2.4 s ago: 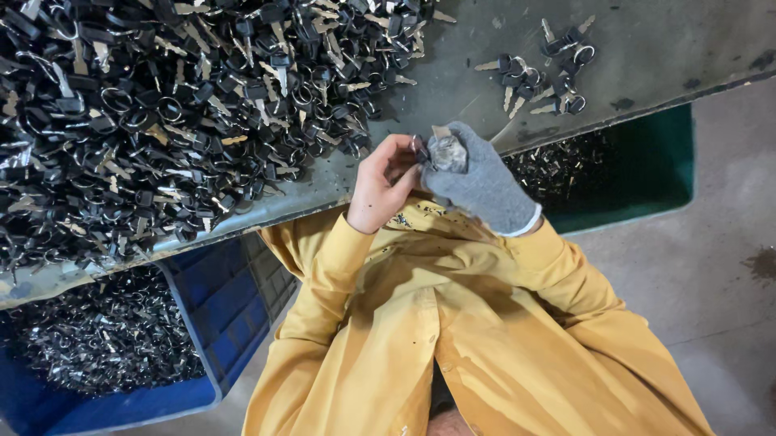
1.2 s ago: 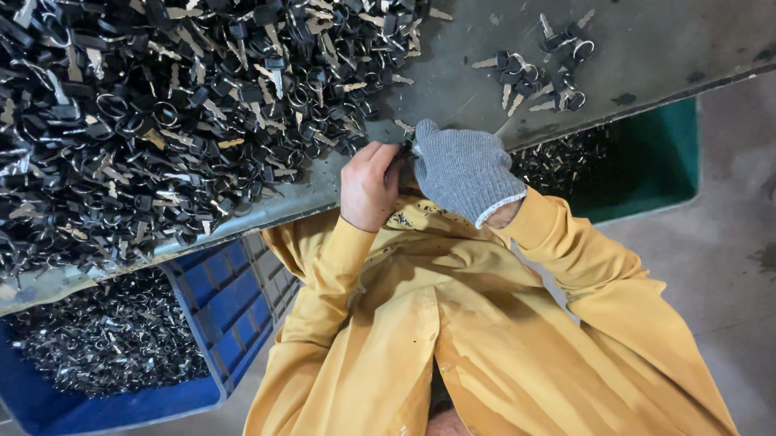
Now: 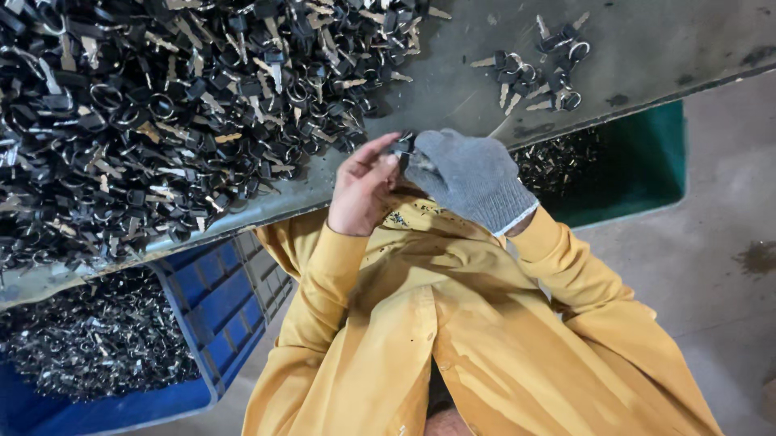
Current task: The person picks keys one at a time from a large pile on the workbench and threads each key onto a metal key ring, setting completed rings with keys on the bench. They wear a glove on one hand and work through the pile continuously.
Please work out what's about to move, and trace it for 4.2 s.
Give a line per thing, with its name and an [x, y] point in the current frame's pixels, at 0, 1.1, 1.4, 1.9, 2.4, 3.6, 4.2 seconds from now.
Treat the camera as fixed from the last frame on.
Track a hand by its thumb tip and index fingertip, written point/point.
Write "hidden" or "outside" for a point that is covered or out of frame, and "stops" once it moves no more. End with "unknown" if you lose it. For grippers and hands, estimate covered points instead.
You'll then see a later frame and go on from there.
key ring with black-headed keys: [405, 145] [404, 149] [411, 131] [450, 108] [471, 110] stops
key ring with black-headed keys: hidden hidden hidden [356, 128] [396, 146] [403, 130] [402, 129]
small wrapped metal hand tool: [420, 160] [417, 166] [437, 139] [454, 113] [417, 152] [409, 152] hidden
left hand: [395, 160]/[398, 132] [394, 162]/[398, 134] [405, 170]/[403, 130] [373, 157]/[372, 136] [394, 159]/[397, 148] [385, 162]/[386, 144] [383, 160]/[387, 137]
right hand: [408, 174]/[422, 152] [407, 172]/[415, 149] [418, 150]/[438, 129] [438, 123]/[453, 96] [408, 172]/[411, 133] [412, 159]/[423, 143] [414, 161]/[421, 150]

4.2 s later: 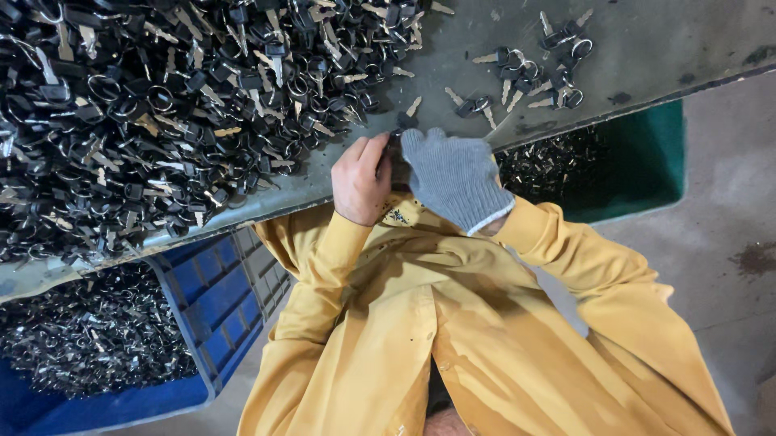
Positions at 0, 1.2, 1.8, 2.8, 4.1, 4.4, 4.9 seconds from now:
key ring with black-headed keys: [403, 126] [392, 137] [407, 155] [395, 132] [404, 128] [403, 147] [397, 137]
small wrapped metal hand tool: hidden [411, 160] [433, 140] [408, 143] [416, 157] [419, 165] [415, 154]
left hand: [383, 157]/[387, 133] [393, 161]/[390, 130] [400, 159]/[405, 142] [384, 154]/[382, 137] [387, 154]/[391, 124] [402, 161]/[403, 133] [389, 174]/[391, 149]
right hand: [415, 158]/[422, 147] [396, 169]/[408, 149] [421, 167]/[423, 129] [405, 148]/[424, 139] [414, 167]/[430, 148] [407, 173]/[422, 154] [416, 163]/[426, 148]

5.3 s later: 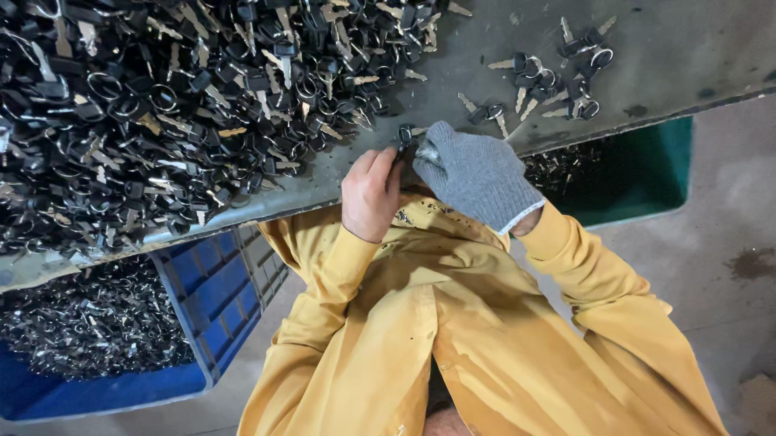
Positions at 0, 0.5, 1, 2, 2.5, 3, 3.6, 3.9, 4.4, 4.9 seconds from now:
key ring with black-headed keys: [405, 138] [404, 142] [400, 145] [438, 126] [541, 48] [549, 44] stops
key ring with black-headed keys: hidden hidden hidden hidden [369, 118] [424, 128] [419, 111] [416, 111] [419, 108] [419, 121]
small wrapped metal hand tool: [427, 153] [421, 159] [414, 166] [439, 135] [525, 79] [446, 116] [428, 133] [427, 133] [424, 134] [428, 143]
left hand: [397, 165]/[394, 150] [392, 172]/[392, 156] [387, 172]/[385, 161] [343, 135]/[361, 101] [388, 111]/[372, 104] [410, 144]/[408, 135] [401, 151]/[407, 137] [399, 146]/[404, 134] [401, 138]/[400, 121] [404, 148]/[405, 133]
right hand: [418, 163]/[434, 147] [413, 164]/[422, 148] [407, 172]/[421, 156] [434, 141]/[440, 115] [516, 93]/[530, 56] [437, 131]/[447, 97] [430, 140]/[443, 130] [424, 139]/[439, 126] [421, 143]/[441, 132] [435, 150]/[449, 141]

